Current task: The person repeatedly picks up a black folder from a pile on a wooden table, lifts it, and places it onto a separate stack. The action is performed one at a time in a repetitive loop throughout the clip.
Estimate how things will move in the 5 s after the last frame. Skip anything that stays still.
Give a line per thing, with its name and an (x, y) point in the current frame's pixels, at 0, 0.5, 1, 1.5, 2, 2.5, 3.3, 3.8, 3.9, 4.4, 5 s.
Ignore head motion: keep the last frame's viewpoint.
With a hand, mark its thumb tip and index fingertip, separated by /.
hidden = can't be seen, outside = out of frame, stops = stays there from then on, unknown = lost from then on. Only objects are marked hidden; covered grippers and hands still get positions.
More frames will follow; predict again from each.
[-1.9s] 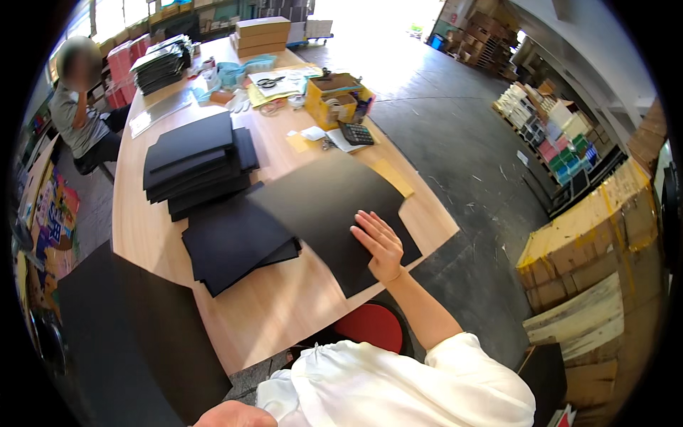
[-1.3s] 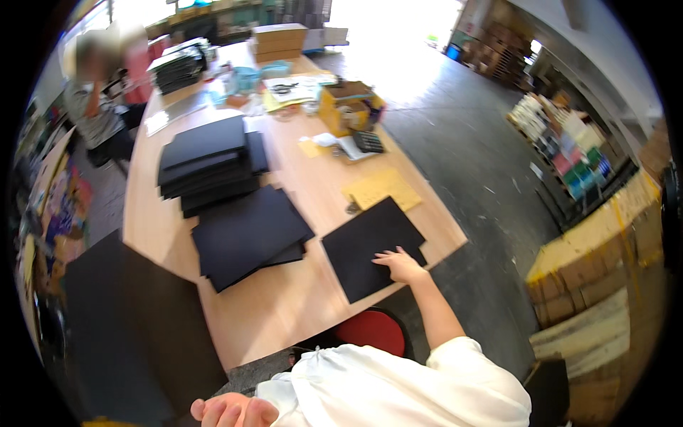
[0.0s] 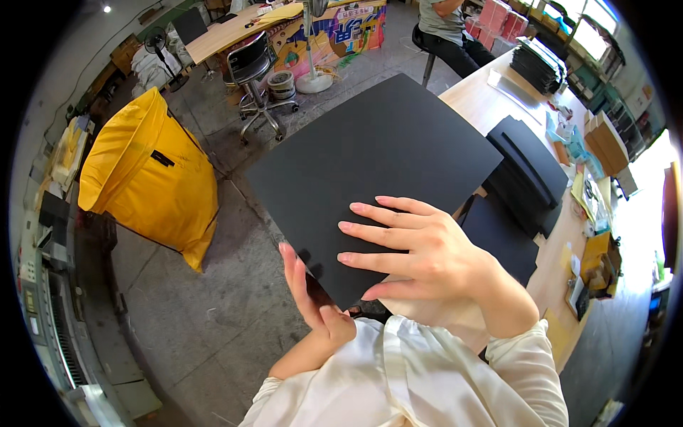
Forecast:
black folder sheet: (371, 173) (372, 172) (375, 169) (377, 165) (379, 169) (560, 276) (527, 356) (545, 345) stops
left hand: (321, 312)/(298, 257) (328, 339)/(315, 293) (328, 338)/(311, 295) (327, 336)/(311, 294) (321, 310)/(319, 290) (402, 387)/(402, 383) (460, 365)/(458, 359) (352, 365)/(351, 366) (325, 355)/(320, 348) (315, 319)/(319, 295) (331, 323)/(317, 286)
right hand: (367, 293)/(352, 257) (367, 279)/(357, 255) (369, 281)/(357, 256) (369, 280)/(358, 255) (360, 289)/(352, 259) (511, 312)/(516, 299) (505, 379)/(509, 359) (466, 292)/(465, 280) (405, 300)/(396, 284) (366, 296)/(349, 276) (362, 282)/(351, 271)

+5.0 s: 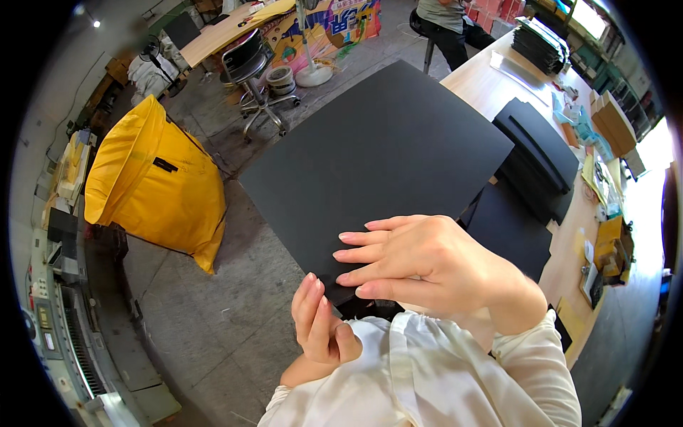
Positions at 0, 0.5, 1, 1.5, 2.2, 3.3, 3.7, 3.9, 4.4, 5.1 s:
black folder sheet: (374, 171) (372, 171) (373, 171) (372, 171) (376, 169) (574, 314) (540, 353) (535, 348) (513, 352) (503, 367)
left hand: (337, 330)/(320, 294) (333, 326)/(318, 297) (334, 326)/(319, 298) (335, 331)/(323, 307) (338, 335)/(329, 310) (470, 354)/(479, 355) (495, 339)/(501, 319) (497, 340)/(503, 313) (497, 335)/(497, 310) (481, 330)/(491, 304)

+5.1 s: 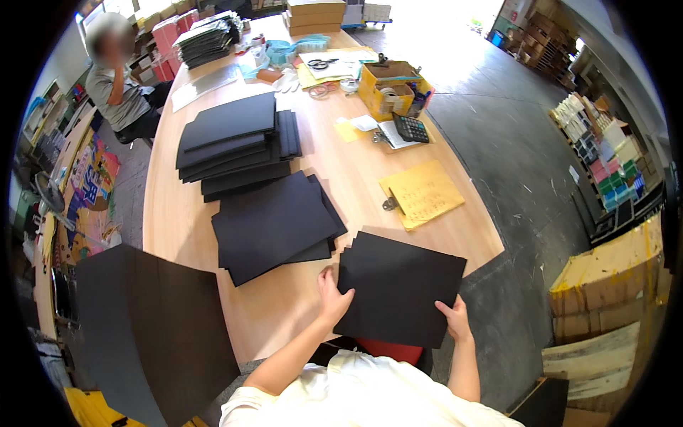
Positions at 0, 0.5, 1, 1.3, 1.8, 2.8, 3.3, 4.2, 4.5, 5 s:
black folder sheet: (400, 288) (374, 294) (364, 272) (290, 224) (278, 225) (264, 215) stops
black folder sheet: (109, 326) (109, 326) (109, 326) (109, 326) (109, 326) (109, 326) (106, 353) (96, 362) stops
left hand: (350, 290)/(331, 268) (325, 291)/(314, 277) (316, 292)/(301, 276) (246, 247)/(227, 234) (240, 243)/(212, 228) outside outside/(153, 425) outside stops
right hand: (437, 302)/(440, 289) (415, 297)/(421, 285) (403, 283)/(407, 270) (335, 226)/(344, 208) (318, 226)/(337, 203) (169, 410)/(150, 409) (148, 411)/(143, 404) stops

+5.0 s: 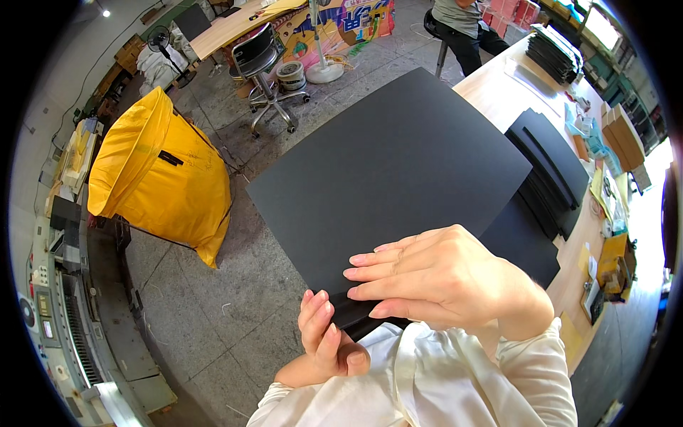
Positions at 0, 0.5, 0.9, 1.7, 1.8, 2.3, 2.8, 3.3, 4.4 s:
black folder sheet: (386, 179) (388, 178) (399, 181) (562, 353) (530, 378) stops
left hand: (349, 356)/(325, 327) (351, 353)/(329, 326) (336, 330)/(330, 314) (434, 386)/(436, 390) (441, 371)/(450, 377) (394, 392)/(396, 393) (308, 335)/(309, 318) (332, 346)/(325, 303) (338, 344)/(324, 313)

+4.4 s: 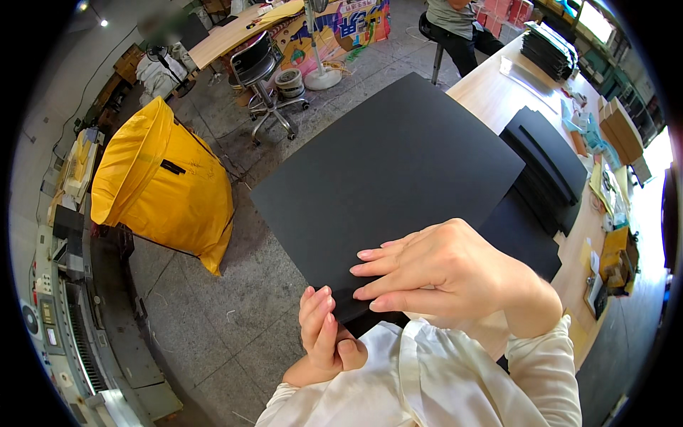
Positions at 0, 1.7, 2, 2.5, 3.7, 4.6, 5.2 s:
black folder sheet: (384, 181) (385, 184) (391, 186) (482, 250) (545, 377) stops
black folder sheet: hidden hidden hidden (562, 163) (562, 163) (373, 209) (383, 199)
left hand: (341, 343)/(327, 311) (340, 346)/(330, 326) (331, 326)/(320, 314) (409, 390)/(399, 392) (366, 389)/(364, 389) (341, 347)/(335, 307) (349, 345)/(334, 310)
right hand: (382, 304)/(375, 294) (381, 305)/(376, 296) (380, 312)/(371, 291) (520, 316)/(524, 303) (486, 315)/(489, 304) (375, 313)/(364, 297) (376, 308)/(368, 298)

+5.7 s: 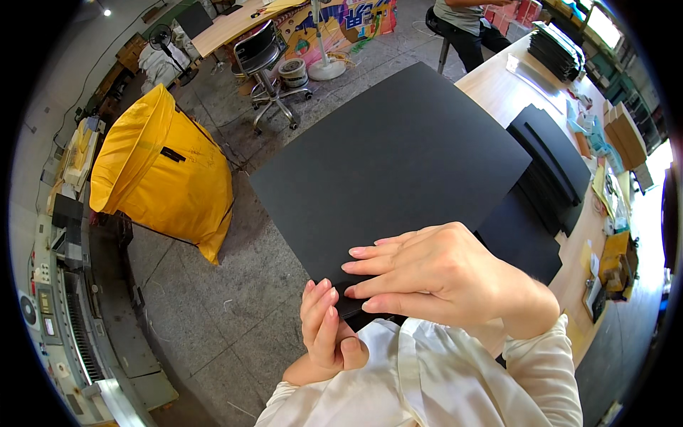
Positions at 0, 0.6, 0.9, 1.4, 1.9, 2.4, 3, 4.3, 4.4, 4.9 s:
black folder sheet: (388, 173) (386, 166) (390, 162) (399, 182) (623, 364) (577, 380) (554, 393) hidden hidden hidden
black folder sheet: hidden hidden hidden hidden (529, 177) (529, 177) (529, 177) (382, 174) (382, 175) (389, 173)
left hand: (346, 344)/(329, 305) (342, 345)/(329, 322) (342, 342)/(334, 318) (336, 324)/(317, 315) (413, 421)/(410, 420) (504, 372)/(515, 371) (424, 392)/(424, 396) (341, 343)/(323, 306) (341, 344)/(325, 311) (341, 345)/(325, 315)

